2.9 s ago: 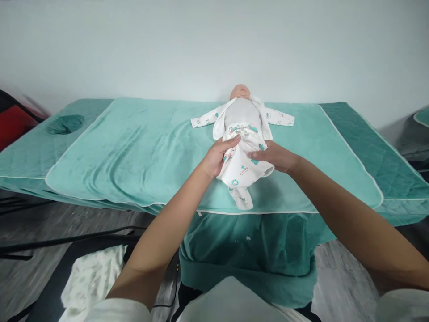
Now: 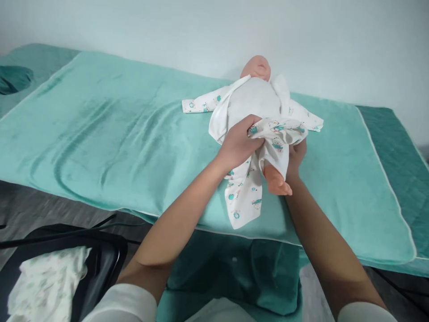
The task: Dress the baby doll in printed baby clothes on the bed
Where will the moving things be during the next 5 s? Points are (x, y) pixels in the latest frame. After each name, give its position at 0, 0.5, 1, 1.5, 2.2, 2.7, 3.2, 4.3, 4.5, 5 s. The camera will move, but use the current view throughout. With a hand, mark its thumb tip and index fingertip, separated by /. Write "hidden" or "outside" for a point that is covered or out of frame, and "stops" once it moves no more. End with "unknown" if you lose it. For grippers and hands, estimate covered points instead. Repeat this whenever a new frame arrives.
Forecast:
white printed baby pants: (263, 152) (242, 169) (246, 167) (243, 166) (240, 162) (249, 164) (243, 159) (246, 162) (248, 165) (258, 183)
left hand: (263, 139)/(264, 131) (248, 131)/(242, 133) (248, 150)/(242, 142) (235, 129)/(233, 130) (240, 139)/(231, 134) (251, 153)/(245, 133) (241, 143)/(233, 136) (243, 145)/(236, 137) (244, 154)/(231, 151) (261, 190)/(248, 191)
right hand: (279, 136)/(274, 134) (241, 150)/(245, 144) (251, 130)/(261, 134) (241, 143)/(242, 142) (241, 158)/(244, 153) (251, 126)/(261, 132) (244, 144)/(243, 140) (244, 150)/(244, 148) (247, 159)/(246, 154) (254, 167)/(249, 165)

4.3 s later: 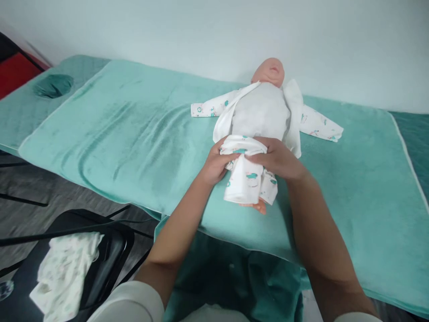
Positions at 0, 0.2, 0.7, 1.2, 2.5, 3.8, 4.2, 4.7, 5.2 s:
white printed baby pants: (247, 172) (248, 174) (257, 195) (255, 204) (247, 199) (244, 174) stops
left hand: (244, 154)/(239, 144) (244, 163)/(232, 158) (258, 205)/(245, 203) (247, 219)/(240, 213) (226, 193)/(222, 186) (225, 147)/(225, 142) (220, 152)/(216, 154) (238, 188)/(228, 186) (226, 163)/(223, 170)
right hand: (244, 159)/(246, 157) (247, 169)/(248, 163) (255, 177)/(251, 175) (252, 183)/(249, 181) (248, 192)/(245, 181) (248, 165)/(246, 160) (250, 162)/(256, 160) (247, 167)/(250, 162) (247, 169)/(251, 164)

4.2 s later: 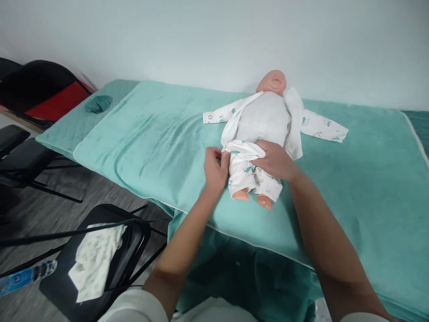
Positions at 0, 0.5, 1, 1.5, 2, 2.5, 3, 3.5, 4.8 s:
white printed baby pants: (248, 171) (247, 174) (248, 172) (248, 168) (248, 170) (253, 172) (254, 177) (256, 171) (252, 162)
left hand: (226, 152)/(222, 154) (241, 183)/(232, 182) (230, 161)/(229, 167) (250, 204)/(244, 192) (243, 196)/(241, 193) (220, 154)/(223, 152) (237, 157)/(238, 159) (239, 154)/(234, 156) (237, 129)/(236, 135)
right hand: (252, 160)/(257, 158) (249, 164)/(252, 160) (249, 166)/(253, 161) (249, 157)/(259, 156) (248, 160)/(253, 157) (258, 151)/(257, 152) (269, 170)/(275, 167) (277, 151)/(283, 152) (281, 165)/(280, 170)

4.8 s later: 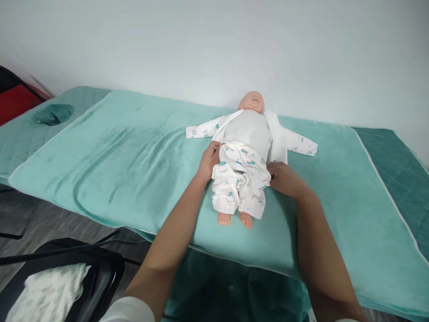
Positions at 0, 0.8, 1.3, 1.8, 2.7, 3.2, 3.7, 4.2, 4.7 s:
white printed baby shirt: (219, 128) (219, 128) (219, 128) (222, 129) (222, 126) (219, 132) (215, 129) (215, 132) (212, 123)
left hand: (223, 146)/(222, 151) (223, 147)/(219, 151) (231, 152)/(226, 152) (219, 146)/(215, 141) (221, 143)/(223, 138) (222, 130)/(222, 136) (211, 127)/(208, 129) (197, 140)/(202, 132) (238, 154)/(238, 149)
right hand: (267, 179)/(267, 185) (261, 178)/(258, 183) (273, 161)/(267, 161) (282, 154)/(286, 150) (277, 157)/(279, 144) (284, 144)/(283, 146) (288, 139)/(288, 139) (295, 152)/(298, 147) (257, 167)/(263, 165)

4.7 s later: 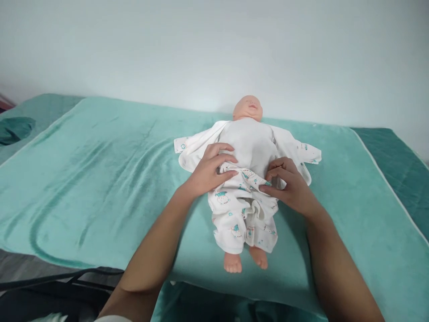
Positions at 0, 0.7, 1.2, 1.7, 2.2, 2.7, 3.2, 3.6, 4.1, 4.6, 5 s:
white printed baby pants: (243, 206) (246, 191) (246, 185) (246, 187) (245, 187) (245, 186) (244, 188) (245, 189) (244, 188) (243, 185) (242, 185)
left hand: (237, 173)/(237, 166) (231, 146)/(226, 149) (231, 132)/(225, 137) (226, 145)/(222, 154) (225, 153)/(224, 152) (223, 158)/(223, 153) (221, 160)/(220, 161) (220, 158)/(218, 157) (230, 156)/(230, 153) (226, 155)/(228, 148) (225, 152)/(228, 147)
right hand: (261, 187)/(267, 184) (268, 146)/(273, 150) (260, 134)/(266, 138) (268, 157)/(271, 156) (269, 169)/(269, 166) (266, 161)/(271, 166) (266, 166)/(268, 166) (267, 165)/(272, 165) (261, 165)/(263, 162) (260, 164)/(262, 156) (263, 164)/(265, 155)

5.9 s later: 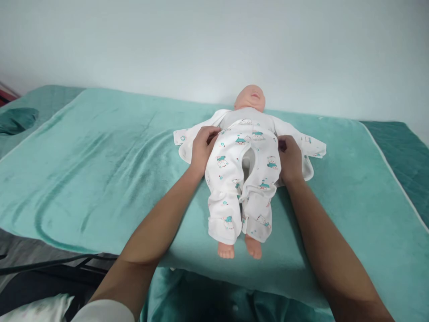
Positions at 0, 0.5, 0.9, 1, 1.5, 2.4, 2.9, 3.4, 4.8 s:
white printed baby pants: (242, 177) (242, 178) (244, 175) (244, 175) (246, 172) (247, 169) (246, 169) (245, 167) (253, 164)
left hand: (220, 138)/(222, 132) (227, 129)/(227, 130) (230, 116)/(225, 123) (232, 115)/(227, 122) (233, 114)/(230, 117) (231, 111)/(227, 115) (230, 118)/(236, 117) (224, 133)/(229, 122) (234, 140)/(232, 143)
right hand: (272, 145)/(273, 143) (263, 141)/(267, 138) (260, 131)/(267, 131) (263, 129)/(268, 130) (268, 124)/(271, 124) (263, 117)/(267, 120) (264, 122)/(256, 118) (269, 138)/(263, 127) unknown

